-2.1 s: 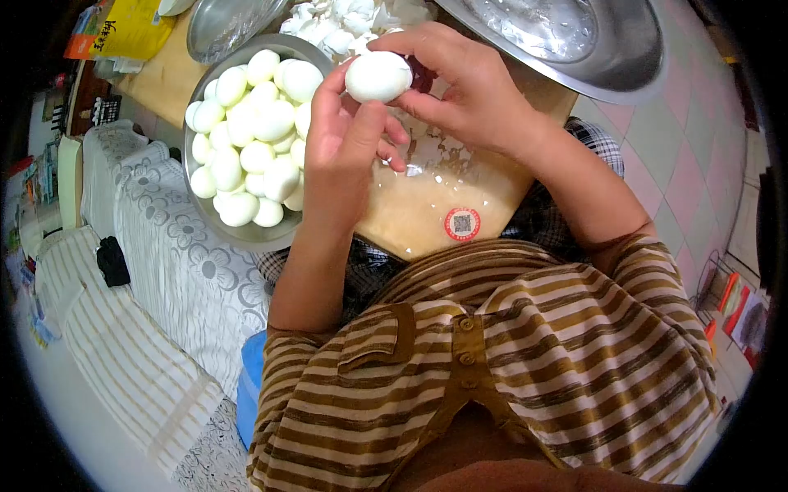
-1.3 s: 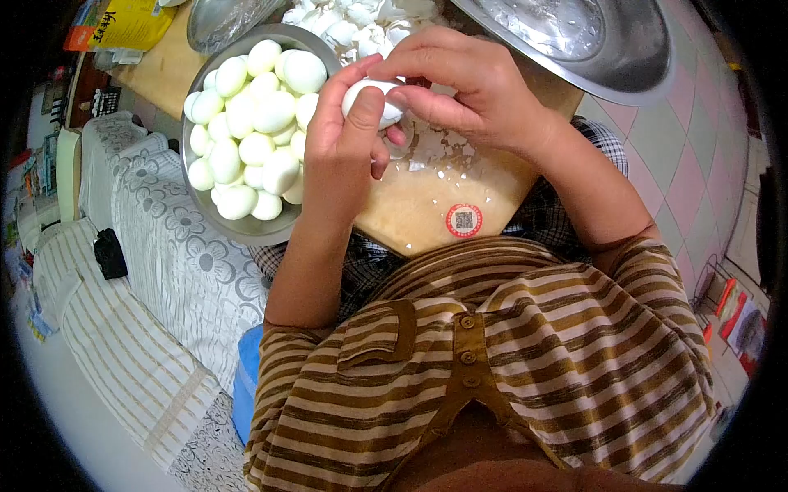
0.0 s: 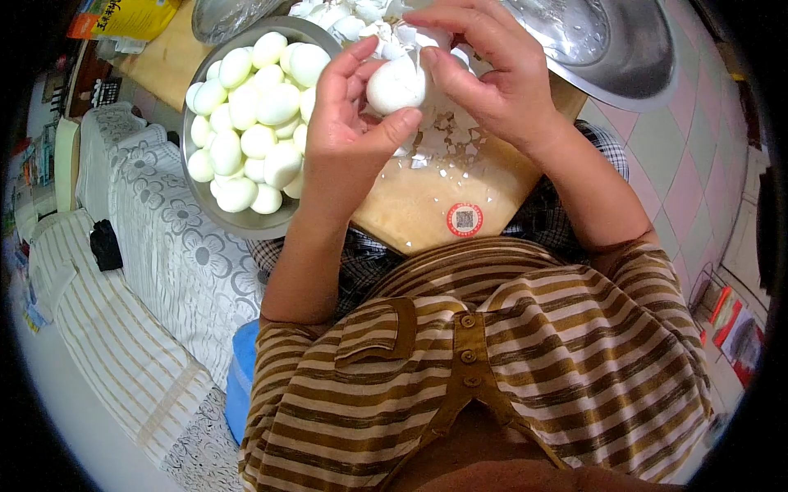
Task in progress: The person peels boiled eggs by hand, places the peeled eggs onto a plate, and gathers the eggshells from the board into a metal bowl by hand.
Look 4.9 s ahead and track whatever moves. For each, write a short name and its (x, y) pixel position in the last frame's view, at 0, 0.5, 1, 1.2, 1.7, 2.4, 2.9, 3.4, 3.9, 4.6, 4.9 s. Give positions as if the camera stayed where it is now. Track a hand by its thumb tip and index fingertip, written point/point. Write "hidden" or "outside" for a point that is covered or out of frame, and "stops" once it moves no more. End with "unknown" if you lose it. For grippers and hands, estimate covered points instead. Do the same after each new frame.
white boiled egg: (396, 87) (382, 86) (387, 87) (387, 88) (381, 74) (242, 201) (220, 199) (234, 210) stops
white boiled egg: hidden hidden hidden hidden outside outside outside outside outside (604, 76) (499, 168)
left hand: (414, 99)/(376, 40) (402, 109)/(356, 43) (402, 107)/(364, 45) (404, 109)/(370, 48) (364, 94)/(357, 49) (248, 235)/(213, 218) (272, 240)/(246, 220) (477, 248)/(480, 239) (464, 206)/(465, 201) (452, 194)/(453, 188) (444, 190)/(450, 184)
right hand: (433, 64)/(422, 27) (418, 73)/(417, 29) (414, 84)/(400, 58) (424, 71)/(408, 47) (420, 51)/(412, 39) (463, 89)/(438, 66) (567, 59)/(567, 50) (484, 72)/(474, 51) outside (602, 128)/(628, 65) (505, 200)/(497, 176)

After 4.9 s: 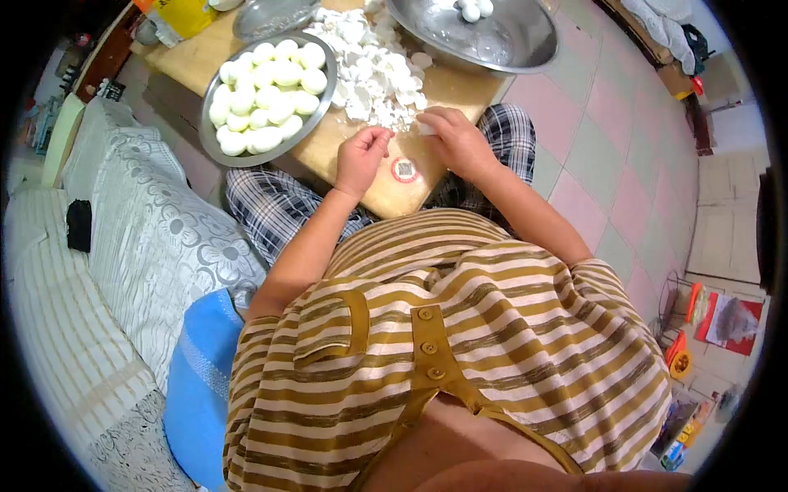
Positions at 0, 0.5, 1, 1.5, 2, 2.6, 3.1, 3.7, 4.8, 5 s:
white boiled egg: (427, 127) (434, 120) (434, 118) (428, 119) (427, 132) (422, 130) (414, 124) (353, 24) (360, 61) (359, 60)
left hand: (387, 134)/(392, 134) (389, 136)/(393, 137) (393, 139)/(396, 138) (394, 139)/(396, 138) (393, 139)/(396, 142) (391, 139)/(396, 137) (374, 106)/(381, 103) (369, 29)/(343, 7) (373, 59)/(359, 40) (367, 56)/(359, 38)
right hand: (431, 141)/(421, 117) (439, 120)/(445, 97) (436, 135)/(427, 104) (431, 133)/(420, 106) (432, 142)/(422, 115) (431, 142)/(420, 119) (427, 142)/(408, 121) (366, 5)/outside (375, 42)/(374, 36) (375, 37)/(374, 34)

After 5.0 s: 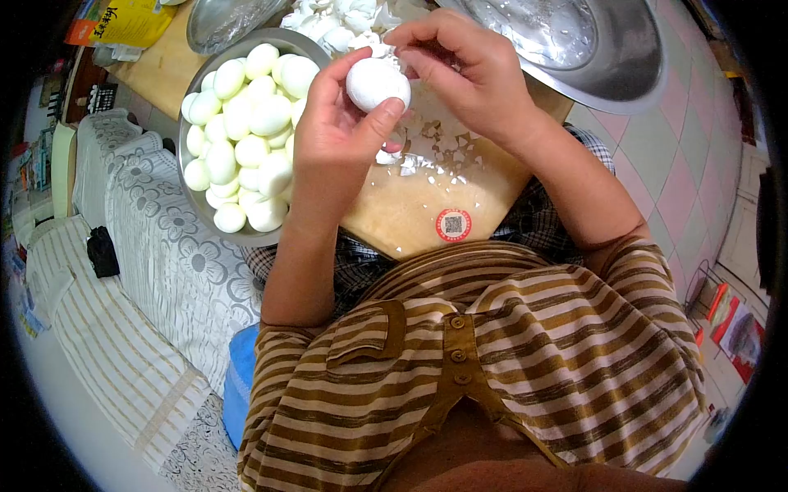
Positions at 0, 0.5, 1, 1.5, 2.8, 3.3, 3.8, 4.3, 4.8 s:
white boiled egg: (378, 86) (377, 91) (369, 87) (369, 86) (344, 67) (369, 72) (372, 72) (372, 67) (376, 63)
left hand: (393, 98)/(371, 51) (398, 104)/(374, 59) (378, 99)/(354, 49) (383, 100)/(356, 45) (308, 81)/(341, 45) (380, 93)/(364, 56) (378, 92)/(368, 59) (359, 85)/(364, 55) (358, 82)/(365, 52)
right hand: (404, 56)/(400, 47) (401, 83)/(398, 65) (402, 53)/(394, 34) (392, 82)/(375, 62) (410, 37)/(401, 36) (393, 73)/(382, 41) (399, 63)/(390, 38) (409, 50)/(392, 36) (393, 67)/(378, 30)

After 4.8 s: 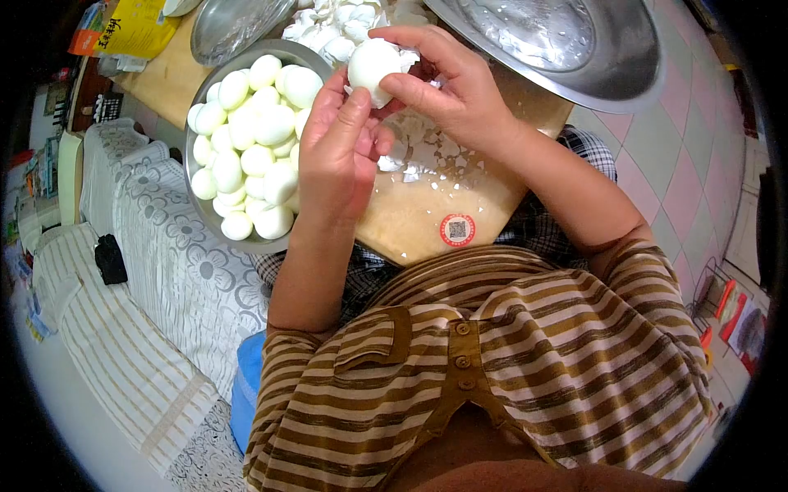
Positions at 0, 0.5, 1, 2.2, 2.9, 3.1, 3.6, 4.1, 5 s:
white boiled egg: (374, 71) (366, 82) (378, 82) (355, 95) (341, 102) (349, 104) (319, 107) (396, 139) (345, 92)
left hand: (357, 91)/(365, 61) (376, 98)/(360, 67) (391, 102)/(351, 61) (311, 86)/(354, 60) (331, 111)/(315, 48) (341, 116)/(320, 46) (294, 118)/(298, 42) (399, 153)/(389, 49) (302, 88)/(376, 67)
right hand: (391, 75)/(376, 39) (394, 84)/(369, 50) (400, 69)/(382, 50) (426, 50)/(418, 29) (404, 79)/(380, 34) (399, 93)/(379, 69) (406, 83)/(405, 66) (405, 82)/(416, 61) (419, 62)/(412, 36)

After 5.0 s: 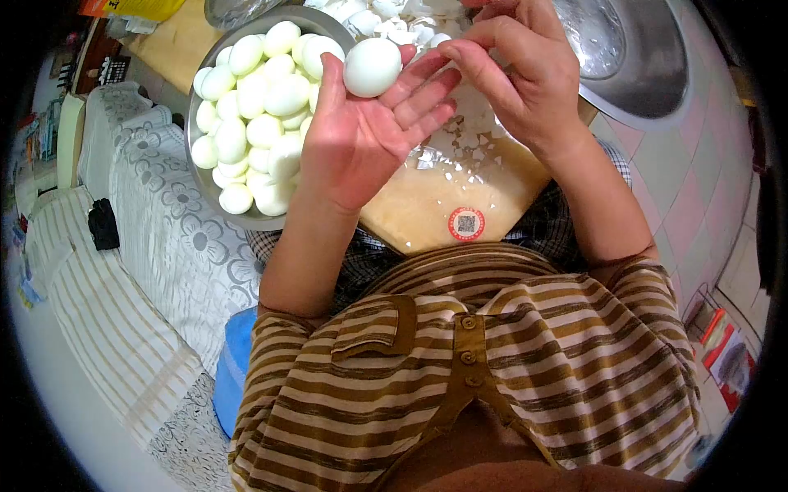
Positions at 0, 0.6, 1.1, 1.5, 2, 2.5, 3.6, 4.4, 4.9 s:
white boiled egg: (372, 66) (390, 75) (406, 73) (256, 51) (276, 48) stops
white boiled egg: hidden hidden outside outside outside outside hidden (502, 181) (524, 195)
left hand: (323, 58)/(410, 44) (348, 65)/(434, 51) (345, 65)/(425, 65) (257, 64)/(241, 30) (291, 157)/(288, 129) (432, 208)/(440, 199) (433, 200)/(440, 192) (437, 205)/(441, 196) (438, 214)/(442, 200)
right hand: (460, 45)/(458, 16) (432, 92)/(442, 69) (447, 62)/(452, 49) (441, 62)/(440, 50) (454, 107)/(463, 99) (569, 124)/(570, 97) (588, 3)/outside (500, 205)/(499, 167) (517, 224)/(537, 188)

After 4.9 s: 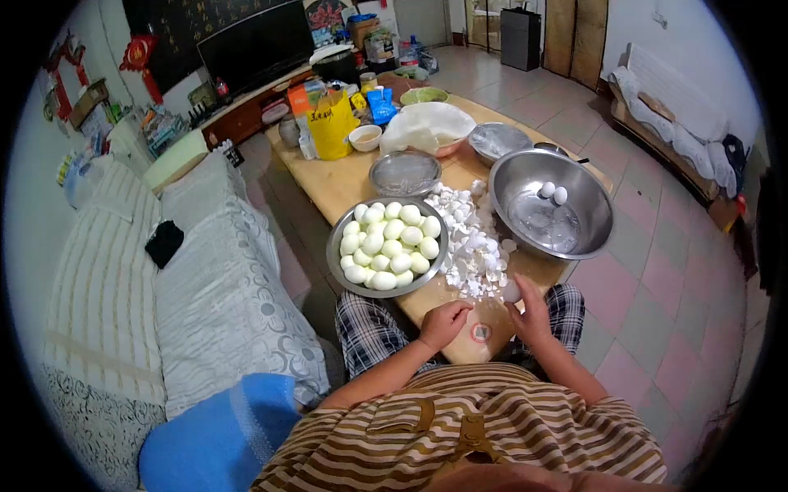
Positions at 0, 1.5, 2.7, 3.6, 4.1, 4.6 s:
white boiled egg: (511, 290) (499, 307) (469, 230) (459, 235) stops
left hand: (467, 311)/(470, 306) (466, 311)/(468, 307) (471, 241)/(468, 217) (469, 244)/(460, 221) stops
right hand: (509, 306)/(514, 276) (498, 320)/(493, 299) (478, 230)/(478, 220) (477, 232)/(477, 225) (474, 239)/(476, 235) (473, 233)/(472, 226)

